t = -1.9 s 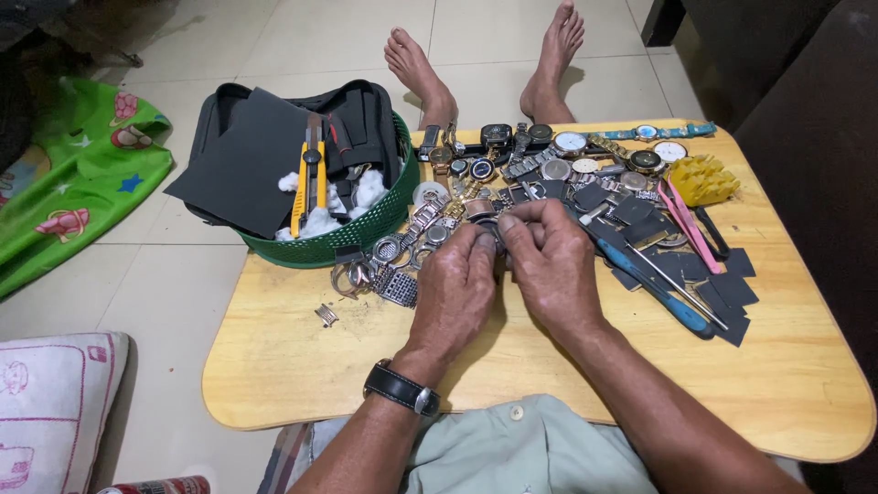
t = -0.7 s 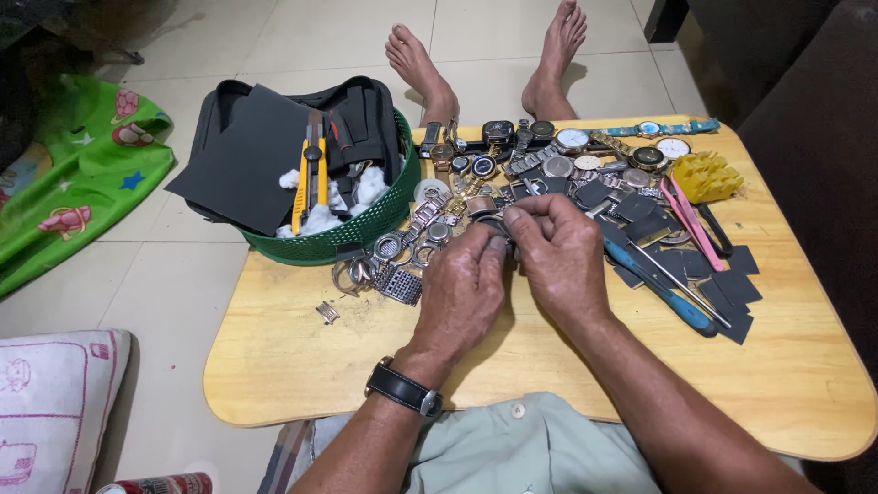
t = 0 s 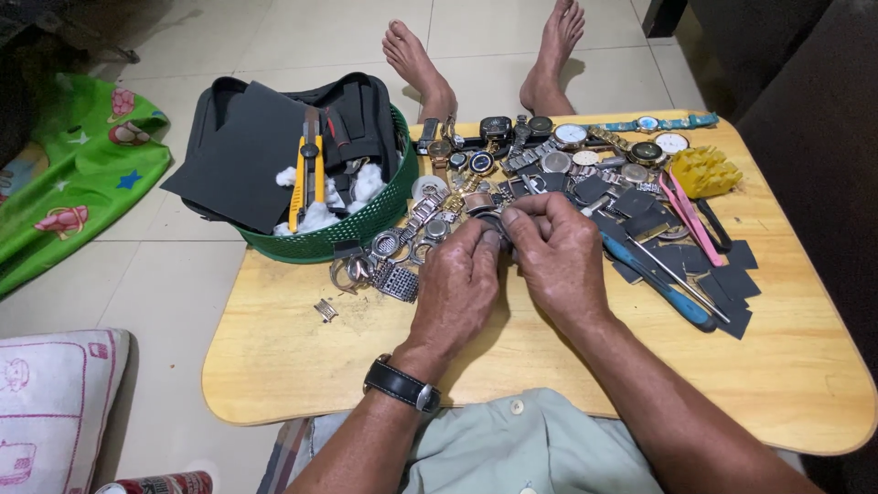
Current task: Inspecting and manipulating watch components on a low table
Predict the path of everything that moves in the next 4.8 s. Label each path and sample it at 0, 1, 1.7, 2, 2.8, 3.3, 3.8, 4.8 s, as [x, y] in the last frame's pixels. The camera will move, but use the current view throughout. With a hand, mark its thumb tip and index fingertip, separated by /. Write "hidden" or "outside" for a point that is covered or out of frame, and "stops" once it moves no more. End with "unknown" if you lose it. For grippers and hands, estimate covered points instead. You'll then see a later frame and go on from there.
left hand: [482, 237]/[503, 240] [484, 230]/[501, 237] [482, 228]/[502, 237] [482, 224]/[499, 243] [491, 218]/[510, 230] [474, 223]/[496, 234] stops
right hand: [511, 213]/[510, 208] [506, 216]/[507, 212] [526, 198]/[526, 196] [506, 211]/[508, 207] stops

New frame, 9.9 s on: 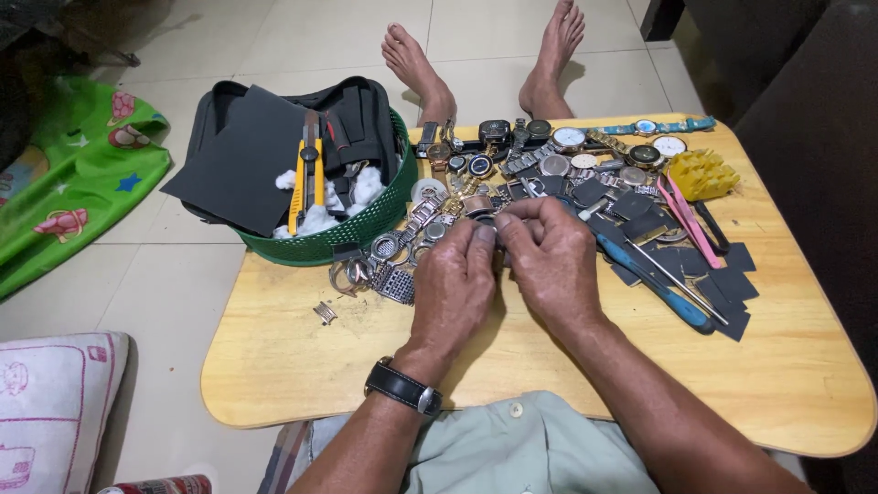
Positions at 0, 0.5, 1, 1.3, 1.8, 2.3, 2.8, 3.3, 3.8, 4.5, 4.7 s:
left hand: [479, 228]/[495, 241] [481, 230]/[493, 243] [478, 232]/[495, 243] [475, 229]/[491, 239] [484, 232]/[497, 245] [478, 230]/[493, 240] [477, 228]/[490, 238] [476, 226]/[496, 240] [485, 231]/[499, 244] [476, 219]/[491, 248] [464, 216]/[478, 249]
right hand: [503, 217]/[501, 211] [502, 222]/[501, 217] [504, 218]/[503, 210] [496, 222]/[498, 216] [500, 216]/[503, 210] [497, 219]/[498, 213] [498, 220]/[498, 214] [533, 196]/[537, 194] [502, 209]/[508, 205] [497, 213]/[503, 209] [487, 218]/[491, 213]

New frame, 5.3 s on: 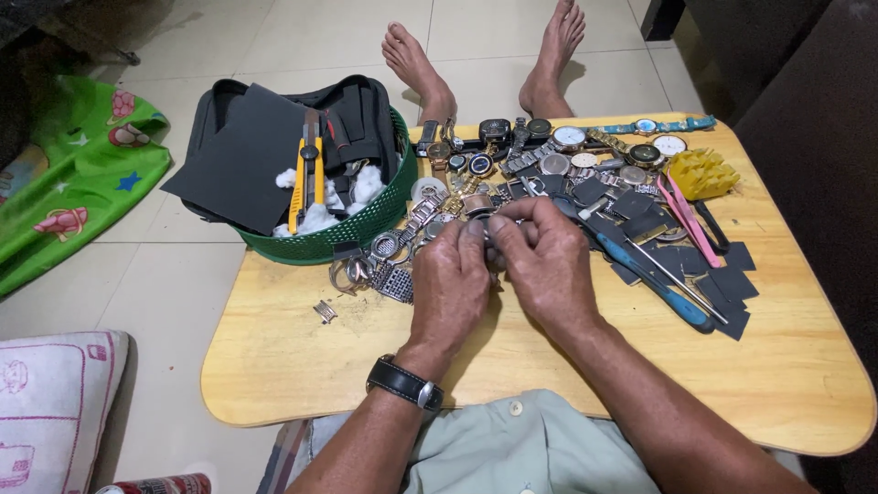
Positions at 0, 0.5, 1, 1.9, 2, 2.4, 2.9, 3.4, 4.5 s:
left hand: [468, 221]/[484, 243] [466, 220]/[484, 246] [468, 221]/[490, 246] [472, 229]/[494, 236] [477, 232]/[497, 237] stops

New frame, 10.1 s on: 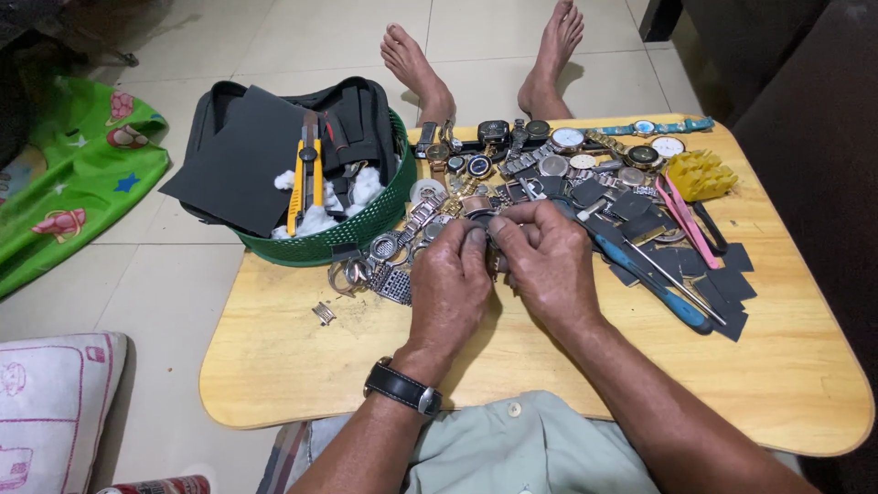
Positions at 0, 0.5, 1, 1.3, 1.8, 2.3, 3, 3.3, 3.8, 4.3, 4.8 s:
right hand: [496, 222]/[498, 217] [496, 222]/[497, 220] [500, 216]/[500, 212] [496, 222]/[498, 218] [504, 202]/[503, 209] [496, 211]/[501, 210] [488, 218]/[492, 215] stops

